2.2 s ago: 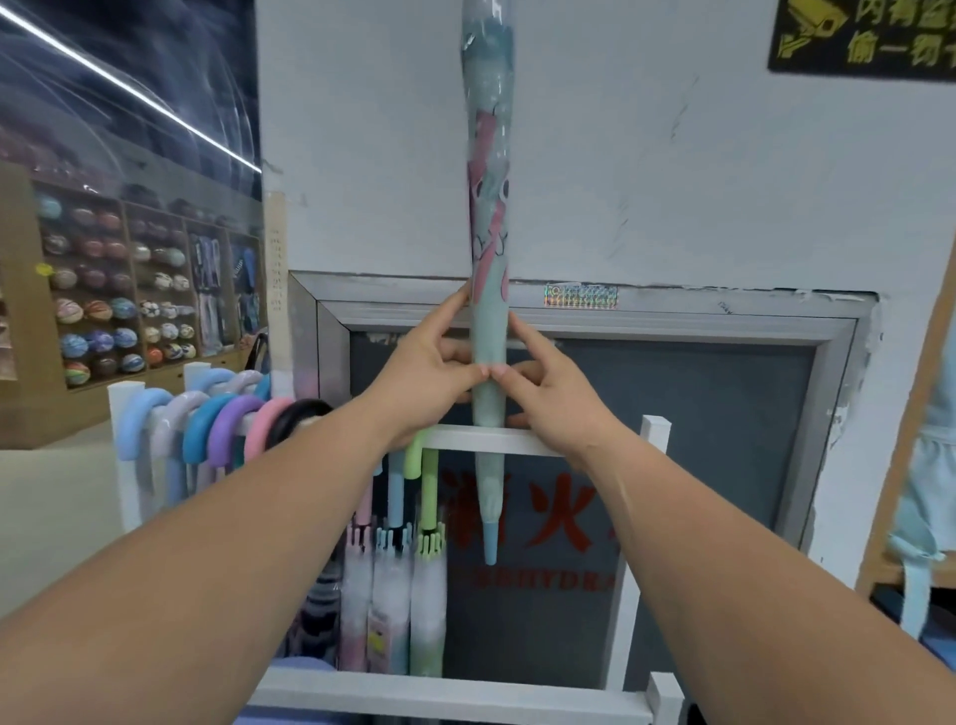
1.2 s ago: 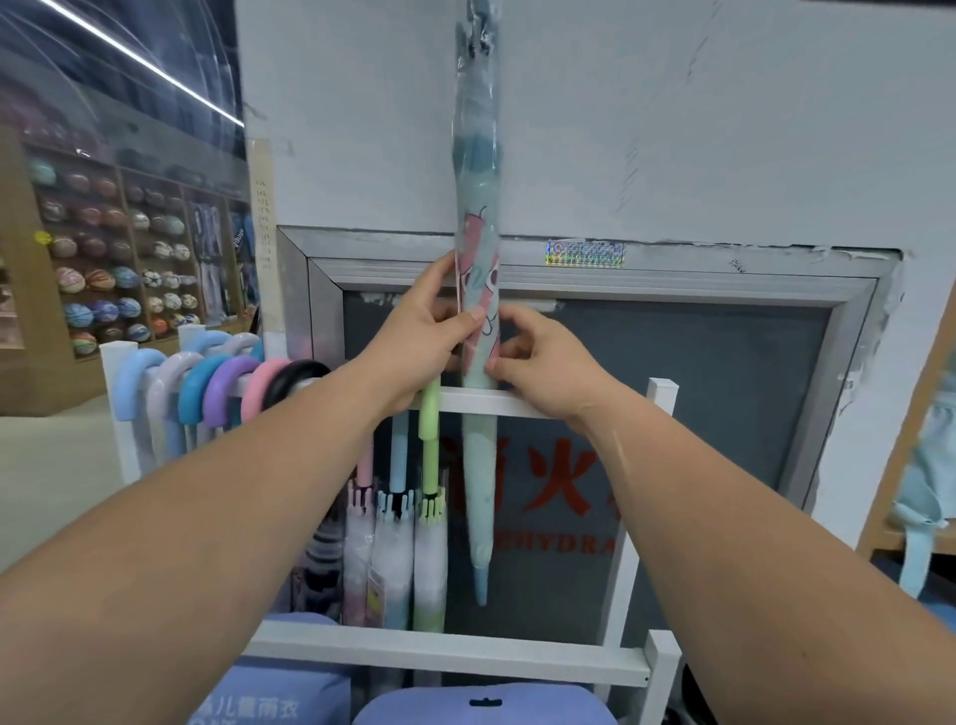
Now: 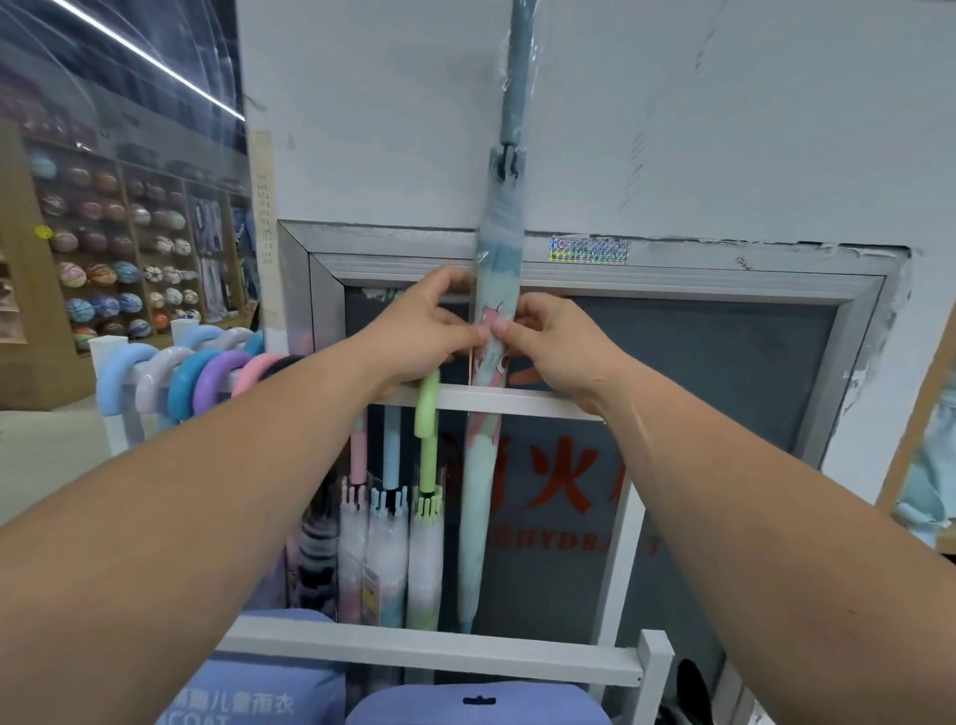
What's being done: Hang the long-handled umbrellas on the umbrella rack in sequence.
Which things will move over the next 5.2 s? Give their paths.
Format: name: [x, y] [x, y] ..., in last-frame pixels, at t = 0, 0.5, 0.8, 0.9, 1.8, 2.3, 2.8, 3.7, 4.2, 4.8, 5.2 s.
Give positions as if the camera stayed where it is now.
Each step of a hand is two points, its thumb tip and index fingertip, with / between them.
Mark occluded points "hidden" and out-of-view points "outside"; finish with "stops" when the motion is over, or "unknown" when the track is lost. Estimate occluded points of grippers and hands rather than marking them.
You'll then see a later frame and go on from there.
teal umbrella with pink cartoon print: [490, 347] [483, 409] [484, 444] [486, 454] [480, 500] [475, 565] [480, 604] [466, 610] [466, 610] hidden hidden
left hand: [491, 331]/[486, 284] [490, 346]/[488, 284] [485, 337]/[489, 288] [485, 323]/[486, 287] [490, 379]/[493, 357] [460, 305]/[484, 296] [446, 354]/[465, 350] [455, 371]/[467, 335] outside/[887, 616] unknown
right hand: [493, 321]/[487, 323] [493, 290]/[490, 283] [481, 347]/[478, 332] [481, 358]/[481, 347] [495, 244]/[503, 204] [472, 360]/[479, 318] [467, 445]/[474, 376] [533, 431]/[552, 359] outside unknown

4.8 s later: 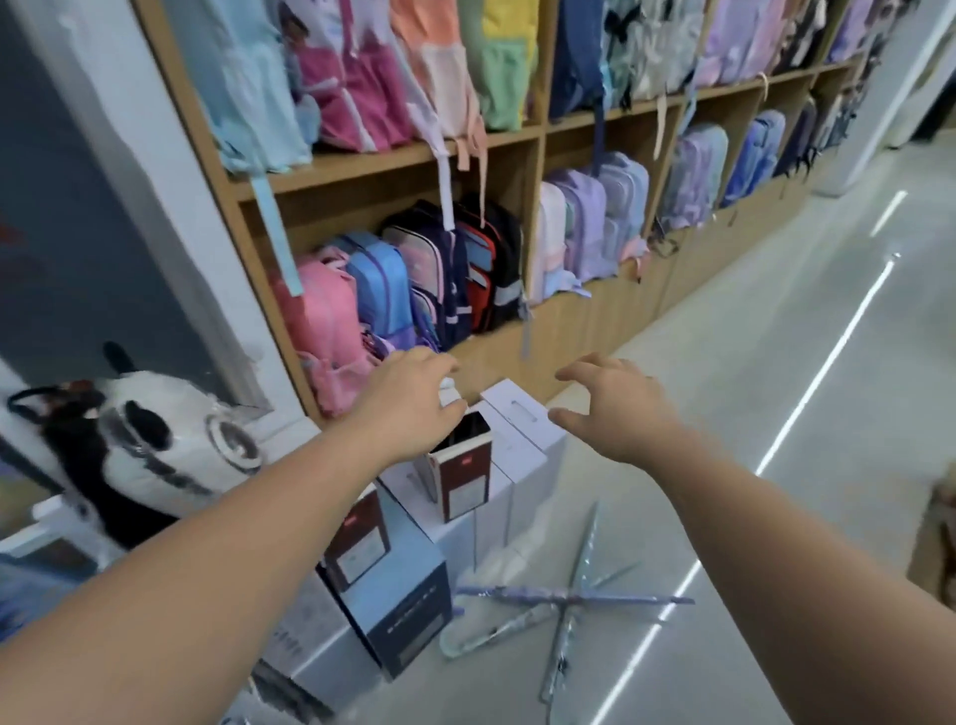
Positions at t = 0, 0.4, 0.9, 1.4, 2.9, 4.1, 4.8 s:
lavender umbrella with pink cartoon print: [556, 596] [556, 596] [556, 596] [556, 596] [624, 577] [593, 253] [457, 116]
left hand: [464, 403]/[454, 370] [538, 424]/[533, 402] [560, 486]/[552, 472] [555, 574]/[551, 562] [623, 580]/[627, 564] [656, 389]/[643, 339] [481, 436]/[470, 378]
right hand: [548, 409]/[556, 372] [606, 444]/[614, 423] [617, 506]/[619, 497] [600, 566]/[600, 561] [673, 592]/[669, 587] [655, 350]/[647, 340] [478, 305]/[468, 283]

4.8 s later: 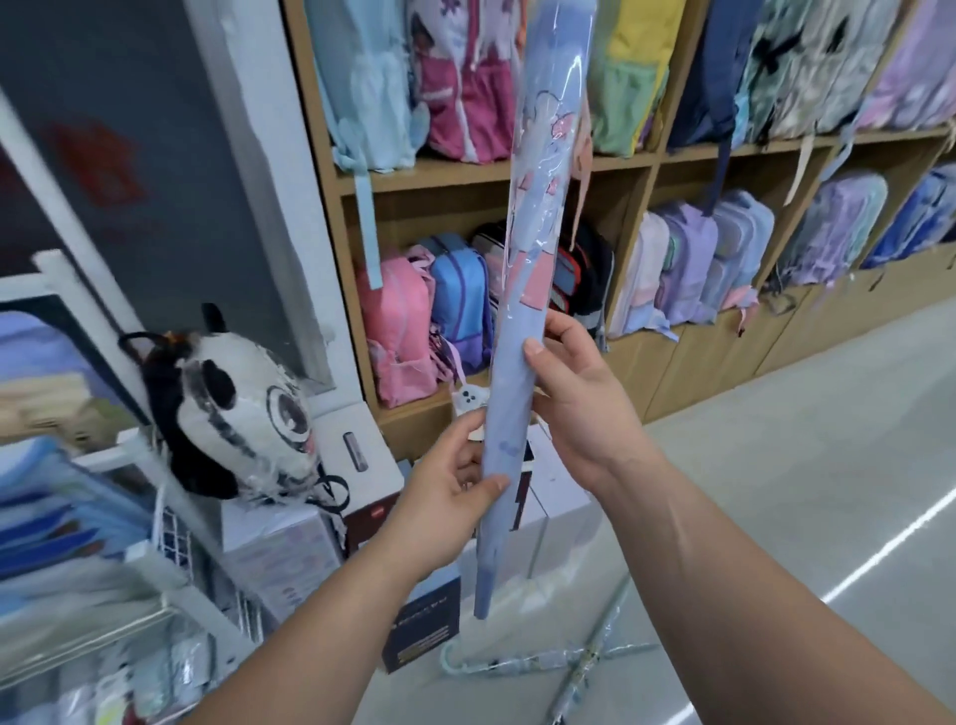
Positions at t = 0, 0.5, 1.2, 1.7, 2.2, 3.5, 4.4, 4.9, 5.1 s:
lavender umbrella with pink cartoon print: [545, 149] outside outside hidden hidden outside outside outside outside
left hand: [501, 477]/[502, 416] [433, 344]/[429, 260] [38, 167]/outside outside outside outside outside outside outside
right hand: [523, 345]/[518, 320] [458, 359]/[451, 304] [97, 289]/[55, 181] outside outside outside outside outside outside

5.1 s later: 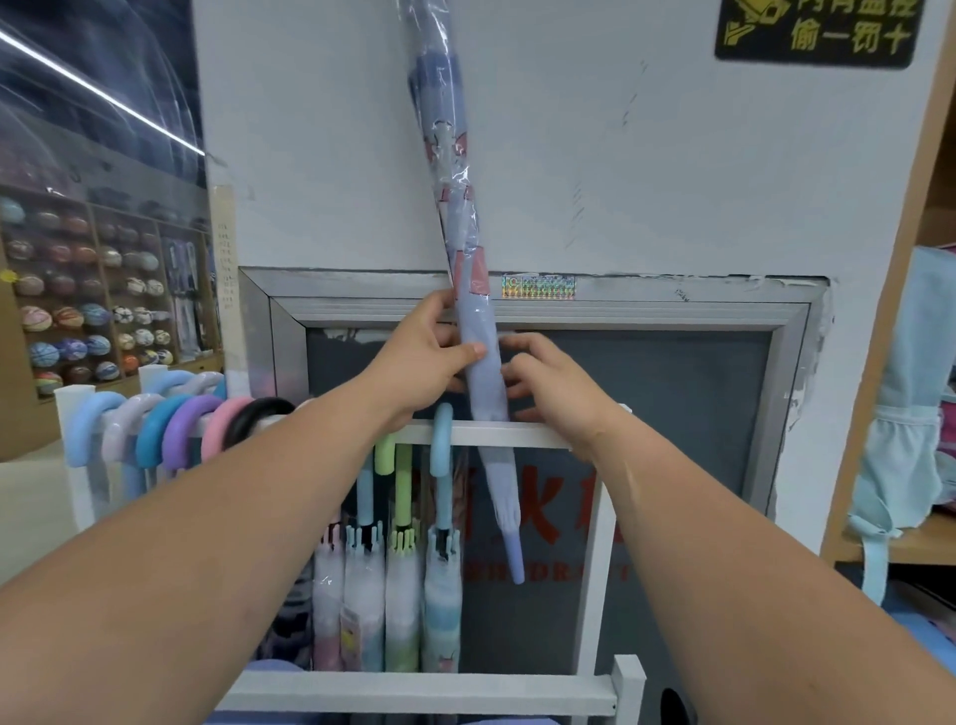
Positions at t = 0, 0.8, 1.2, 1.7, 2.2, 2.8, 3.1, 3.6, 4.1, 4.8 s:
lavender umbrella with pink cartoon print: [450, 161] [511, 232] [481, 278] [507, 318] [484, 357] [490, 416] [486, 445] [475, 476] [470, 491] [476, 522]
left hand: [480, 348]/[471, 301] [496, 359]/[485, 329] [476, 357]/[486, 328] [482, 399]/[496, 371] [472, 353]/[479, 329] [495, 391]/[506, 359] [479, 344]/[475, 318] [482, 373]/[489, 346] [481, 395]/[491, 368] [488, 392]/[475, 366]
right hand: [501, 368]/[487, 351] [490, 382]/[479, 372] [482, 376]/[480, 370] [502, 358]/[495, 342] [481, 382]/[476, 359] [497, 369]/[493, 354] [484, 387]/[487, 375] [476, 416]/[508, 422] [500, 231]/[515, 215] [488, 278]/[493, 218]

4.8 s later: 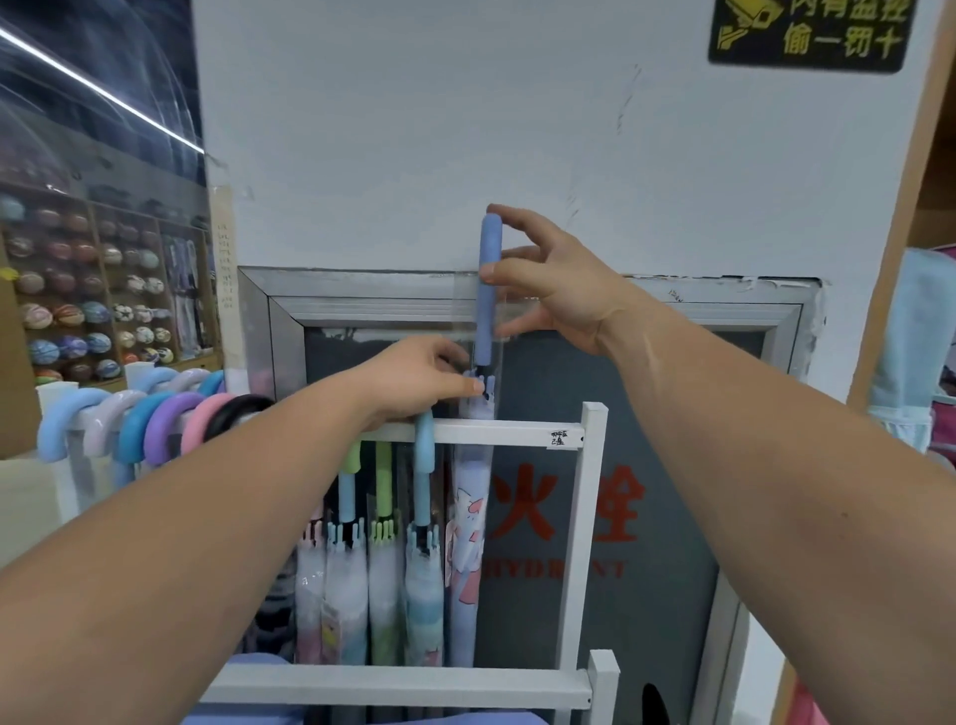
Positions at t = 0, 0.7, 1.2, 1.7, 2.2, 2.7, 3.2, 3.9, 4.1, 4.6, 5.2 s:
lavender umbrella with pink cartoon print: [469, 517] [462, 632] [466, 642] [464, 613] stops
left hand: [483, 390]/[470, 365] [435, 393]/[444, 389] [440, 424]/[436, 386] [446, 459]/[438, 393] outside/[777, 680] unknown
right hand: [482, 278]/[488, 219] [456, 461]/[462, 396] [472, 470]/[464, 399] [529, 487]/[528, 418] outside unknown

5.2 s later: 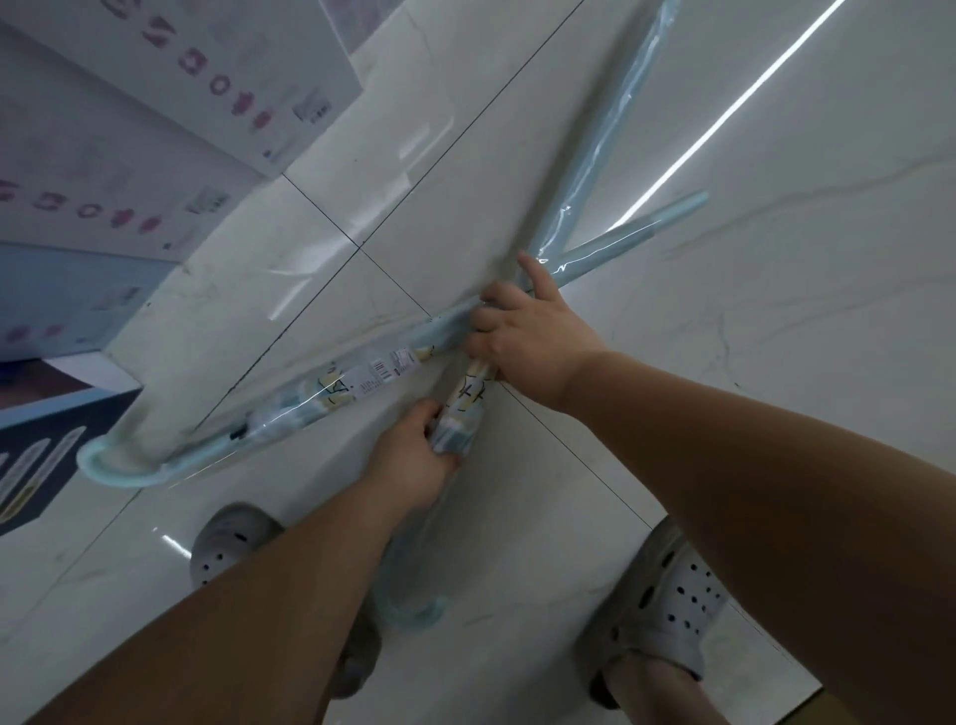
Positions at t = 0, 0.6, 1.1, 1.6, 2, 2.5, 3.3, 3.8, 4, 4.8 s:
light blue umbrella with yellow cartoon print: [485, 359] [814, 429] hidden hidden hidden hidden hidden hidden hidden hidden
right hand: [509, 350]/[488, 354] outside unknown

